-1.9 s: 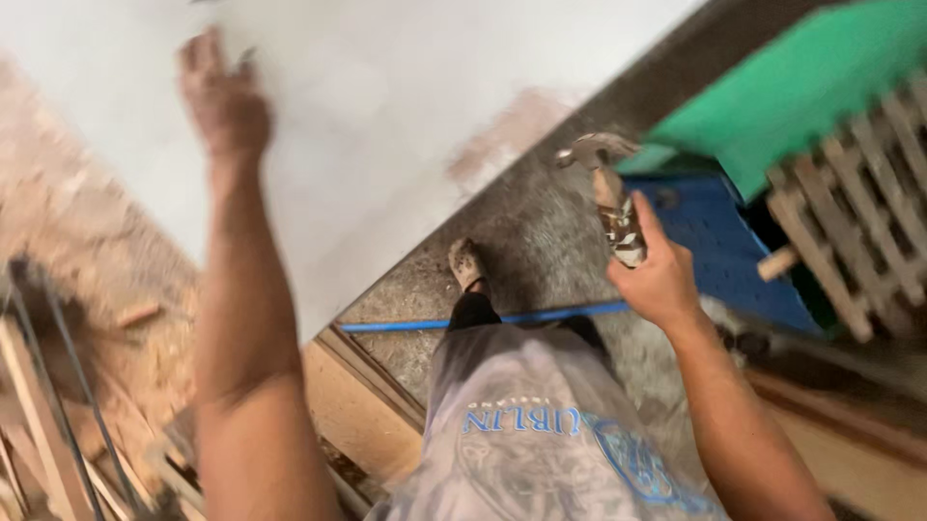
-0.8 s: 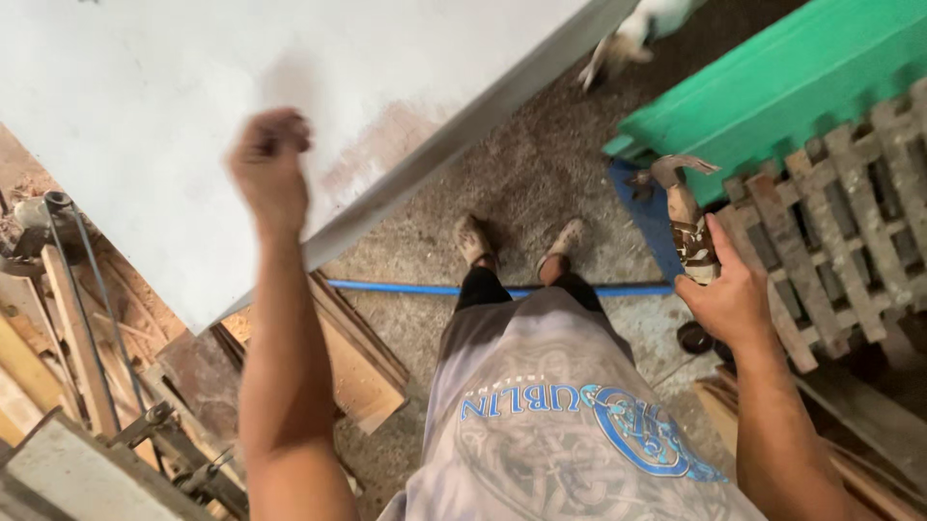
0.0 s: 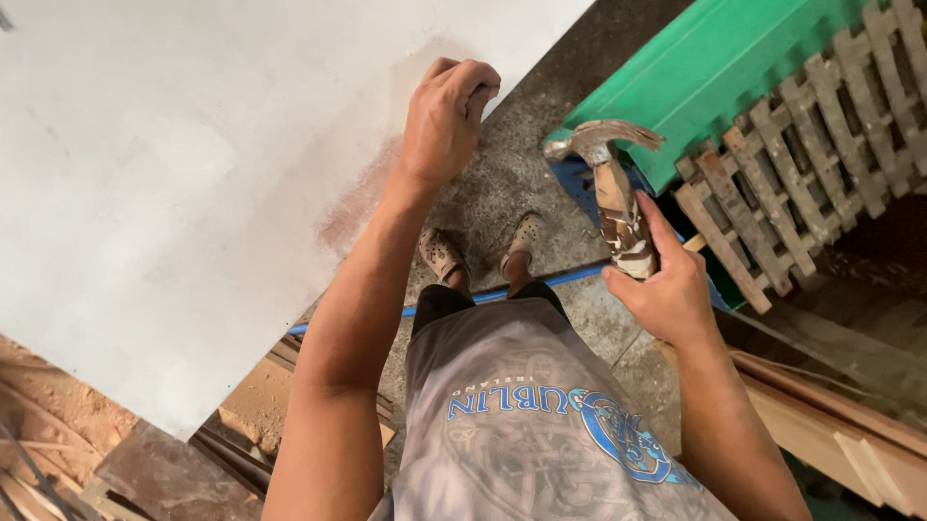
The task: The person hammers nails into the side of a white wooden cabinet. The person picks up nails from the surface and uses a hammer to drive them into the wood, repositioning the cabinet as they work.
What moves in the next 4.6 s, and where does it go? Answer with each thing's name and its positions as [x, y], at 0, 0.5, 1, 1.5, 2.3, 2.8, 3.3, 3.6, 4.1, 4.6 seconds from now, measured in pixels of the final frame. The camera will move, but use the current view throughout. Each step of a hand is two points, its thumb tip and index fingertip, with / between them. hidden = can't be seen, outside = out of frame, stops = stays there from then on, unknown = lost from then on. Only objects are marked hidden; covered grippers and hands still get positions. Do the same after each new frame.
claw hammer with taped wooden handle: [616, 195] [611, 157] [588, 113] [559, 127] [543, 117] [507, 148] [534, 151] [548, 155] [562, 168] [570, 237]
left hand: [492, 81]/[492, 83] [497, 85]/[499, 84] [494, 91]/[494, 58] [460, 92]/[463, 17] [453, 159]/[459, 130] [457, 168]/[462, 118] [118, 138]/[107, 116] [46, 50]/[41, 50] [60, 52]/[53, 55] [327, 12]/[330, 9]
right hand: [609, 271]/[644, 194] [606, 237]/[649, 155] [589, 193]/[626, 115] [576, 198]/[604, 111] [563, 184]/[582, 103] [542, 203]/[536, 127] [549, 207]/[557, 136] [556, 212]/[573, 145] [561, 226]/[591, 158] [582, 285]/[600, 221]

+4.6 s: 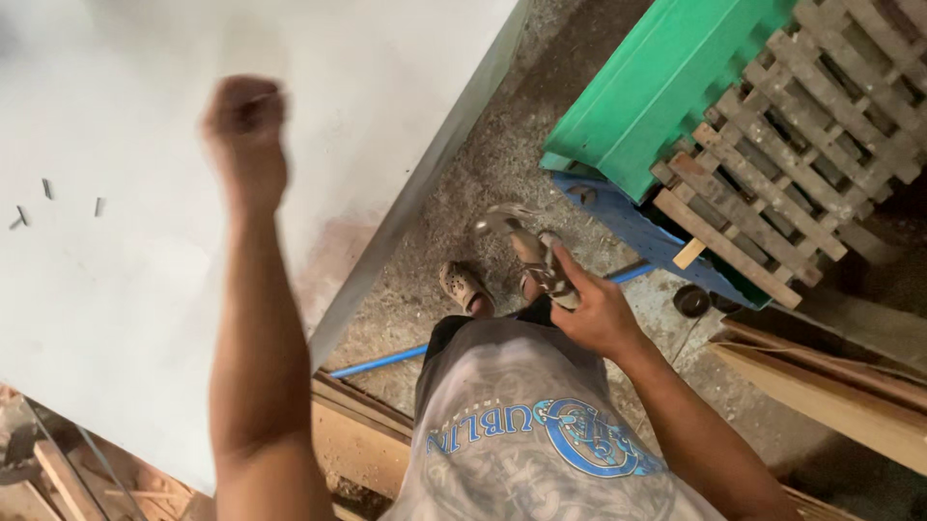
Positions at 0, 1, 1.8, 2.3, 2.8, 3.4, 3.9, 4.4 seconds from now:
claw hammer with taped wooden handle: [533, 256] [568, 164] [473, 90] [473, 110] [464, 88] [436, 90] [421, 114] [454, 125]
small metal nail: hidden [407, 94] [406, 72] [414, 72] [411, 91] hidden hidden hidden
left hand: [271, 103]/[271, 101] [409, 86]/[407, 87] [418, 89]/[402, 64] [418, 96]/[405, 60] [375, 93]/[362, 33] [347, 76]/[339, 28] [406, 142]/[399, 107] [401, 194]/[402, 160]
right hand: [554, 301]/[558, 237] [577, 226]/[592, 146] [509, 162]/[501, 79] [512, 173]/[505, 88] [501, 161]/[493, 80] [490, 155]/[463, 74] [481, 159]/[437, 87] [506, 177]/[472, 103]

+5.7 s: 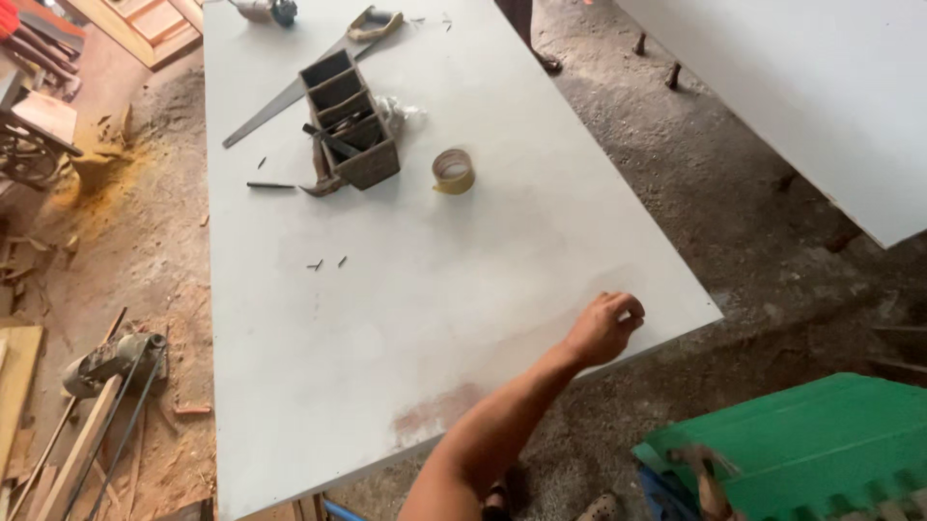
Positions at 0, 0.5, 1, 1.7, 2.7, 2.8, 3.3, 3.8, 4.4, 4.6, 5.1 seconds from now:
claw hammer with taped wooden handle: [708, 488] outside [755, 492] [749, 439] [714, 396] [725, 383] [752, 362] [733, 395] [726, 370] [736, 370] [762, 375]
small metal nail: [633, 316] [662, 330] [681, 342] [681, 344] [690, 339] stops
left hand: [636, 316]/[635, 315] [654, 336]/[656, 326] [673, 342]/[675, 342] [676, 345]/[677, 342] [652, 333]/[675, 297] [649, 329]/[675, 295] [651, 338]/[679, 294] [666, 341]/[687, 306] [639, 324]/[662, 284] [640, 322]/[664, 287] [641, 318]/[666, 291]
right hand: [690, 465]/[724, 421] outside outside/[784, 501] [729, 497]/[782, 445] [726, 456]/[759, 396] [735, 456]/[767, 391] [756, 435]/[791, 377] [736, 462]/[766, 400] [748, 452]/[760, 373] [762, 452]/[770, 372] [751, 444]/[787, 388]

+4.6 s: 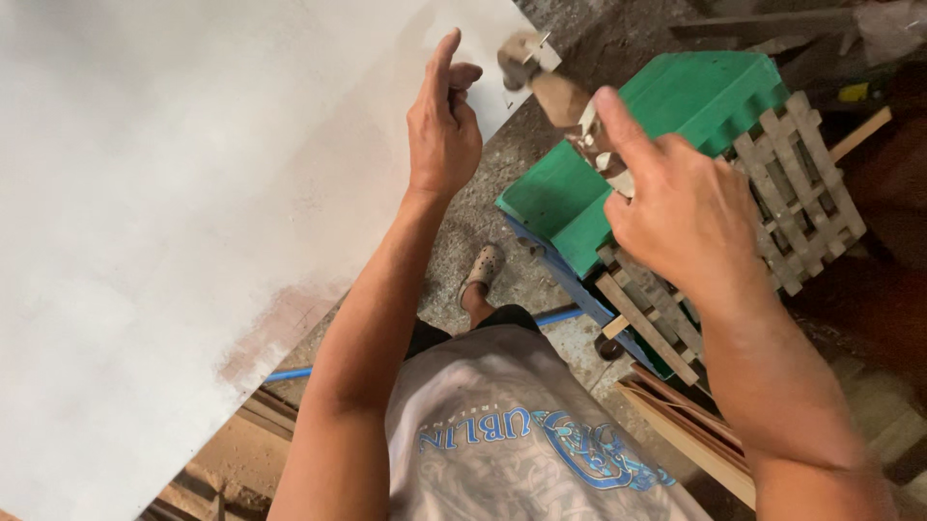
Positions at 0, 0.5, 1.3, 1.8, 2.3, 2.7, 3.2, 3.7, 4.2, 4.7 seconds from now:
claw hammer with taped wooden handle: [571, 110] [600, 102] [590, 113] [604, 105] [491, 124] [531, 53] [547, 80] [474, 211] [450, 244] [545, 237]
small metal nail: [510, 104] [510, 104] [510, 104] [510, 104] hidden hidden hidden hidden [435, 187] [205, 242]
left hand: [449, 99]/[451, 31] [449, 93]/[456, 36] [444, 59]/[458, 40] [448, 60]/[463, 37] [458, 143]/[455, 115] [513, 103]/[506, 73] [524, 140]/[526, 109] [443, 179]/[463, 152] [406, 175]/[414, 174] [118, 196]/[102, 176]
right hand: [620, 192]/[607, 93] [608, 191]/[631, 107] [599, 172]/[630, 99] [612, 181]/[646, 94] [629, 123]/[586, 94] [678, 136]/[657, 100] [642, 2]/[583, 5] [462, 229]/[451, 175] [491, 302]/[454, 221] [565, 291]/[549, 220]

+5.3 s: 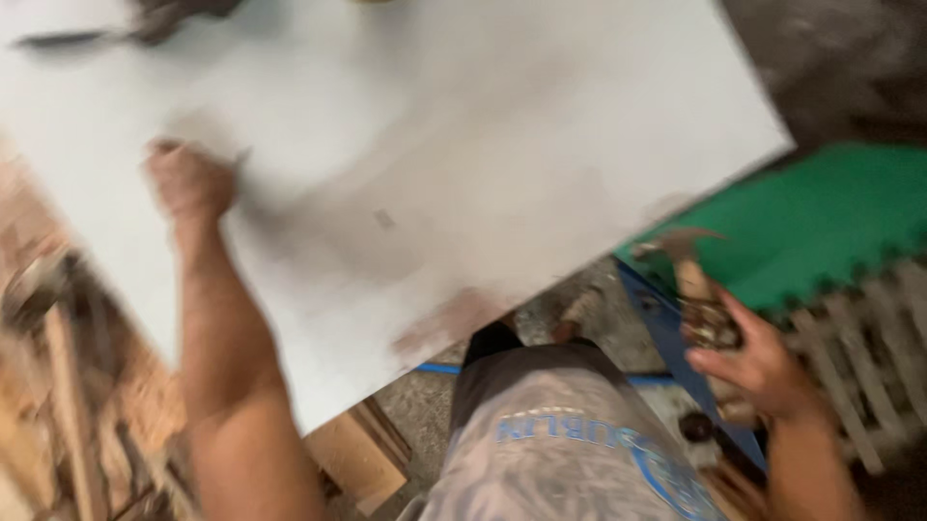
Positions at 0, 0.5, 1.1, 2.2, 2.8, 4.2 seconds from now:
claw hammer with taped wooden handle: [698, 298] [728, 307] [750, 289] [731, 204] [767, 177] [664, 171]
small metal nail: [421, 156] [595, 140] [644, 155] [653, 162] stops
left hand: [207, 149]/[183, 149] [588, 141]/[593, 136] [656, 152]/[655, 151] [630, 156]/[666, 108] [607, 154]/[661, 89] [560, 122]/[591, 59]
right hand: [697, 355]/[705, 287] [700, 354]/[727, 304] [705, 343]/[756, 284] [718, 268]/[782, 208] [748, 257]/[814, 187] [669, 237]/[705, 160]

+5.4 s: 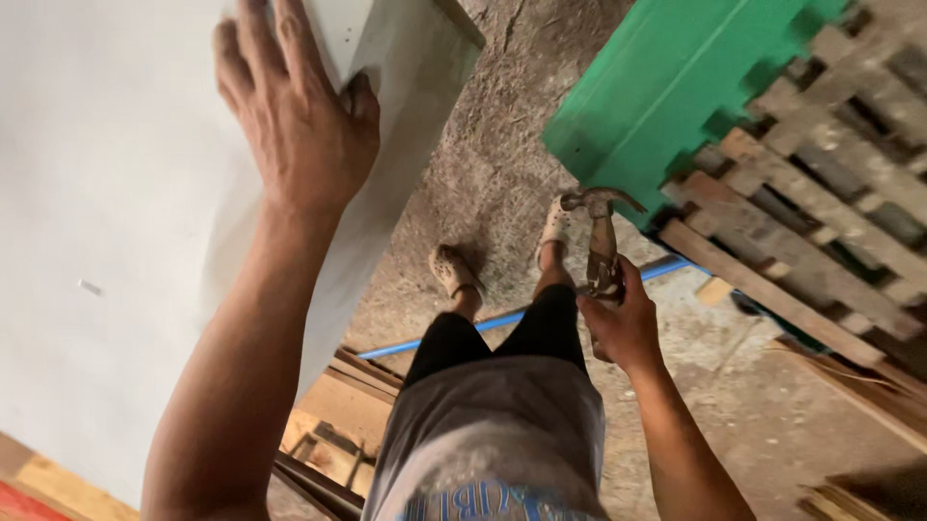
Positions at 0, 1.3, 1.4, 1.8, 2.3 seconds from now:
claw hammer with taped wooden handle: [603, 249] [493, 151] [471, 146] [470, 141] [488, 146]
left hand: [352, 84]/outside [392, 105]/[430, 51] [391, 104]/[431, 49] [389, 100]/[424, 45] [388, 93]/[423, 38]
right hand: [579, 296]/[614, 251] [455, 197]/[506, 142] [448, 194]/[499, 137] [445, 196]/[490, 132] [452, 198]/[499, 138]

